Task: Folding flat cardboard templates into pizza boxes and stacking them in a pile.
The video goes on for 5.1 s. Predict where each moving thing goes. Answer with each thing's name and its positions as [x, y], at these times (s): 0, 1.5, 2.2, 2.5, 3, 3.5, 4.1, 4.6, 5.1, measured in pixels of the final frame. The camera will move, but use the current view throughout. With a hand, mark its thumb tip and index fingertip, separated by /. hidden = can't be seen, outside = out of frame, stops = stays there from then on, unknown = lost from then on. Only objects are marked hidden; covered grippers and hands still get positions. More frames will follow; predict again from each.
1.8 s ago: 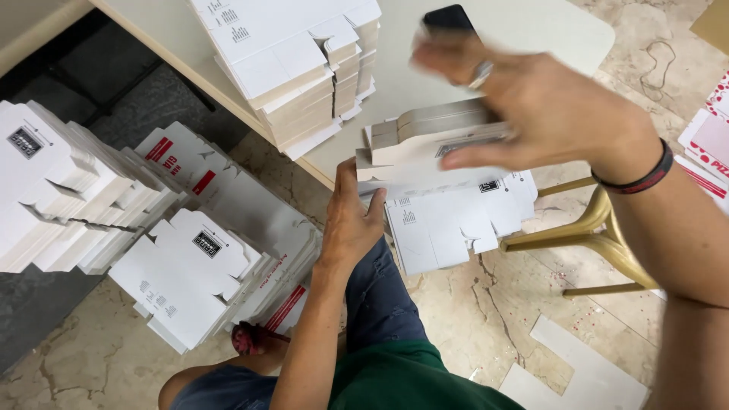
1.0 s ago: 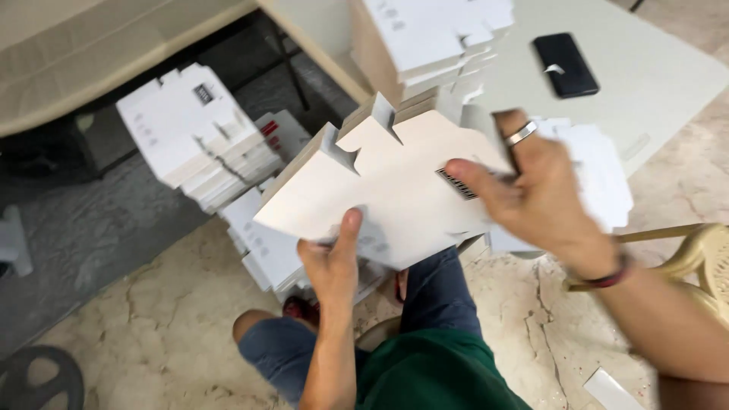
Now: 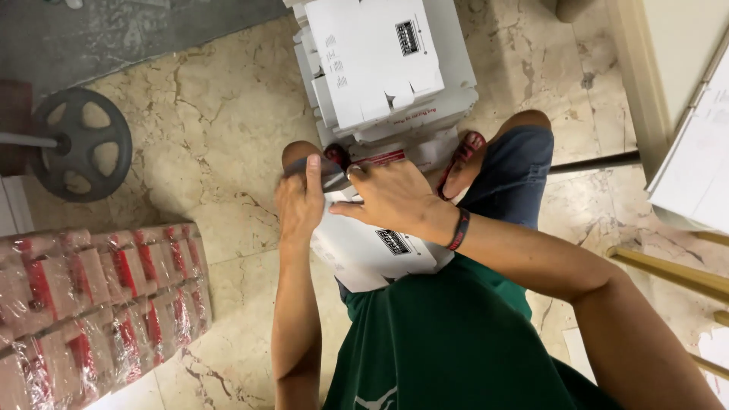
left hand: [313, 157]/[316, 174] [264, 213]/[296, 246] [264, 217]/[295, 246] [265, 218]/[295, 247] [265, 217]/[294, 244] [267, 217]/[295, 245] [268, 214]/[292, 242] stops
right hand: [335, 209]/[363, 182] [416, 245]/[395, 233] [413, 245]/[392, 221] [414, 245]/[393, 221] [410, 225]/[392, 210] [410, 250]/[388, 225] [410, 245]/[388, 219] [401, 219]/[383, 200] [403, 250]/[383, 221]

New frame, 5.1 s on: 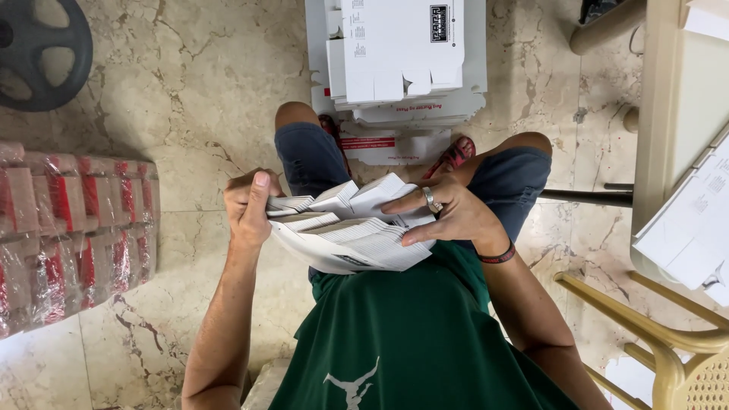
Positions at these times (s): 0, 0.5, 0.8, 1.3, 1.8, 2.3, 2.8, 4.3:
right hand: [399, 245]/[386, 211] [401, 241]/[387, 211] [394, 215]/[384, 196] [393, 245]/[380, 204] [397, 238]/[384, 203] [398, 238]/[385, 206] [394, 231]/[384, 207] [394, 227]/[377, 210]

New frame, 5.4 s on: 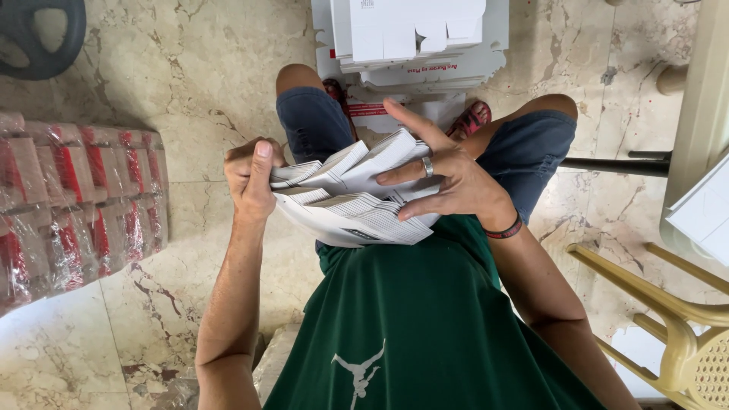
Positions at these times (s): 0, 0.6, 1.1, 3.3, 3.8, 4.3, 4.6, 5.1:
bundle of white cardboard box templates: [351, 196] [351, 198] [353, 195] [346, 179] [362, 192] [717, 66] outside outside
thin batch of white cardboard box templates: hidden hidden hidden [542, 157] [654, 184] outside stops
left hand: [262, 141]/[283, 173] [266, 139]/[287, 172] [266, 139]/[286, 171] [304, 180]/[302, 146] [311, 197]/[306, 181] [409, 15]/[456, 17] outside outside
right hand: [395, 219]/[379, 182] [398, 183]/[377, 182] [392, 217]/[378, 181] [728, 232]/[723, 211] unknown

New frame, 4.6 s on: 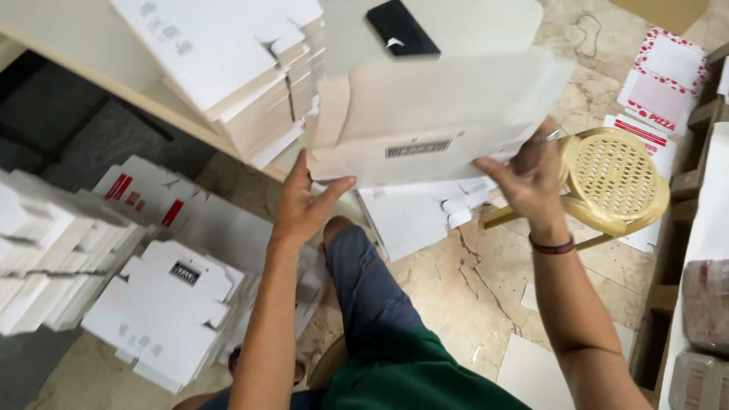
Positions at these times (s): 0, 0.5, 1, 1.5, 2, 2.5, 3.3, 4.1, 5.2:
bundle of white cardboard box templates: [427, 128] [425, 145] [368, 163] [390, 166] [219, 330] [168, 304] [172, 300] [155, 308] [155, 308]
left hand: [350, 187]/[329, 149] [360, 187]/[328, 151] [356, 193]/[339, 165] [321, 214]/[252, 178] [189, 401]/[166, 392] [138, 359]/[126, 355] [82, 326]/[68, 336] [94, 366]/[65, 378] [195, 369]/[190, 380]
right hand: [477, 161]/[521, 108] [477, 171]/[518, 131] [415, 151]/[432, 79] [437, 186]/[494, 176] [205, 295]/[229, 278] [150, 268]/[172, 247] [111, 267]/[131, 251] [136, 253]/[145, 235] [233, 285]/[250, 279]

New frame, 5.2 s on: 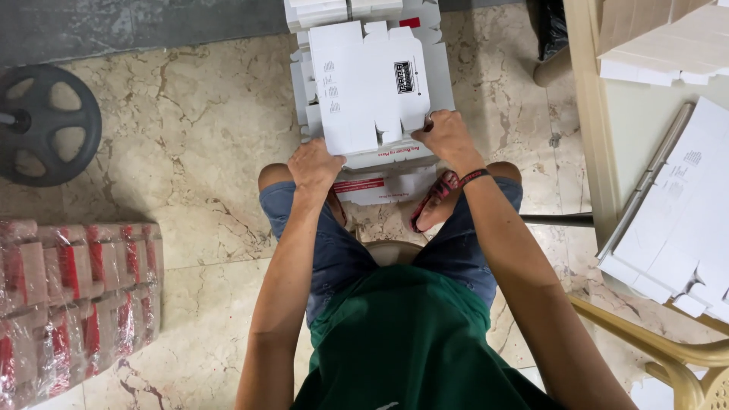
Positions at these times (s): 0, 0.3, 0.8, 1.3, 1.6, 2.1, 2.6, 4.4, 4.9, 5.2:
left hand: [340, 154]/[329, 157] [341, 146]/[332, 155] [348, 156]/[328, 153] [320, 53]/[305, 64] [332, 64]/[318, 66] [336, 57]/[310, 64] [351, 67]/[339, 46] outside outside outside
right hand: [417, 131]/[432, 141] [418, 130]/[434, 138] [423, 129]/[436, 136] [411, 53]/[439, 49] [401, 66]/[426, 61] [399, 64]/[425, 61] [447, 139]/[438, 146] unknown

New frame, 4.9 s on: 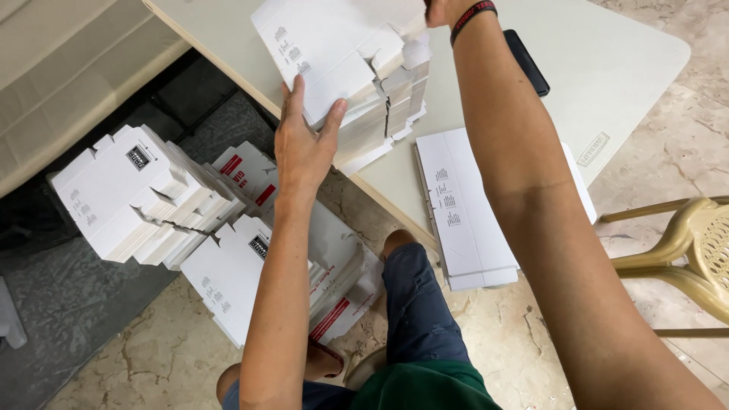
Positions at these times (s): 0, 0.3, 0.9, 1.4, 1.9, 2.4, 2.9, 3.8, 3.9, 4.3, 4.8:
bundle of white cardboard box templates: [336, 46] [386, 87] [498, 179] [504, 174] [482, 187] [341, 301] [282, 409] outside outside outside outside
left hand: [341, 104]/[296, 79] [238, 114]/[168, 86] [427, 213]/[413, 156] [435, 213]/[409, 176] [430, 217]/[413, 190] [297, 303]/[286, 250] [260, 394]/[259, 409] outside [207, 405]/[240, 404] outside outside

